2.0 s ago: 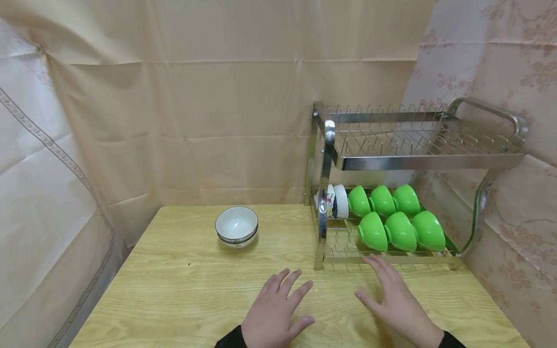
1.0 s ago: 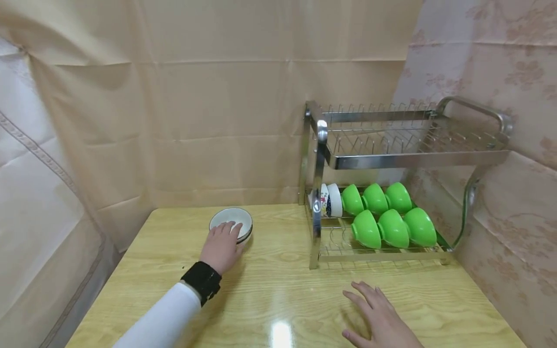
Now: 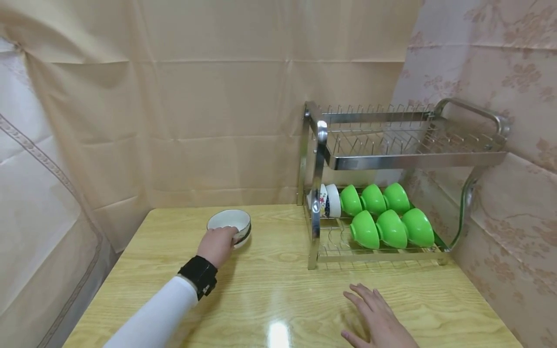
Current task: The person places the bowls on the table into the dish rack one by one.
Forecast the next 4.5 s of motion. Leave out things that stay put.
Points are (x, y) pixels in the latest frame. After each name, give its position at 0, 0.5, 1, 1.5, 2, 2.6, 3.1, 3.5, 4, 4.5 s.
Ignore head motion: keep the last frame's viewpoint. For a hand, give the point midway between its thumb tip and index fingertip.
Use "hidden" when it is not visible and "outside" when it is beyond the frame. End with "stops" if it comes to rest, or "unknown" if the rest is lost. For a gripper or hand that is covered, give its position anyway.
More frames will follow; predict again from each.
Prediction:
white floral ceramic bowl: (229, 224) (249, 236) (306, 302) (314, 304) (332, 283) (351, 236) (345, 231) (342, 228) stops
left hand: (237, 240) (255, 261) (302, 332) (310, 336) (325, 309) (333, 312) (340, 316) stops
right hand: (342, 311) (339, 314) (321, 331) (328, 338) (342, 304) (363, 244) (355, 234) stops

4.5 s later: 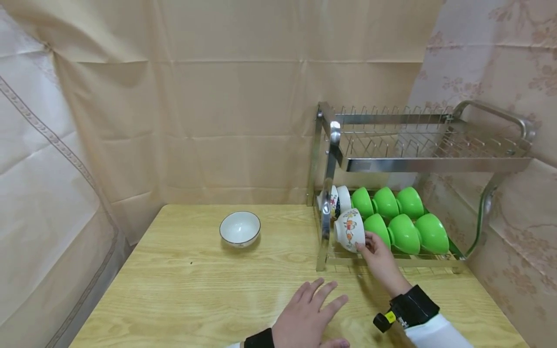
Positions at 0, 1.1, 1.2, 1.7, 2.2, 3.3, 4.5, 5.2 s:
white floral ceramic bowl: (240, 229) (240, 229) (240, 229) (240, 229) (239, 229) (277, 277) (335, 309) (356, 255)
left hand: (348, 319) (297, 297) (292, 294) (258, 254) (250, 247) (279, 304) (327, 316) (319, 317)
right hand: (361, 237) (357, 292) (357, 295) (357, 304) (359, 307) (348, 313) (348, 325) (368, 258)

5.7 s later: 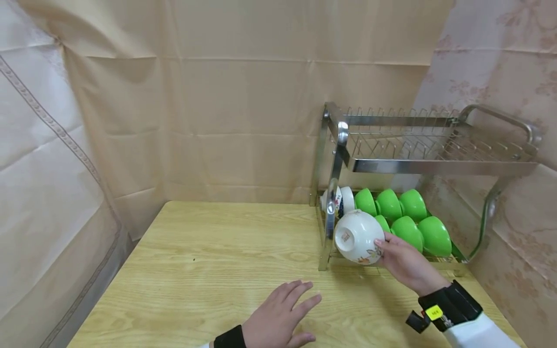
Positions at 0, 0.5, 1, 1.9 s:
white floral ceramic bowl: (359, 238) (355, 231) (348, 233) (344, 231)
right hand: (369, 235) (363, 222) (353, 225) (340, 229)

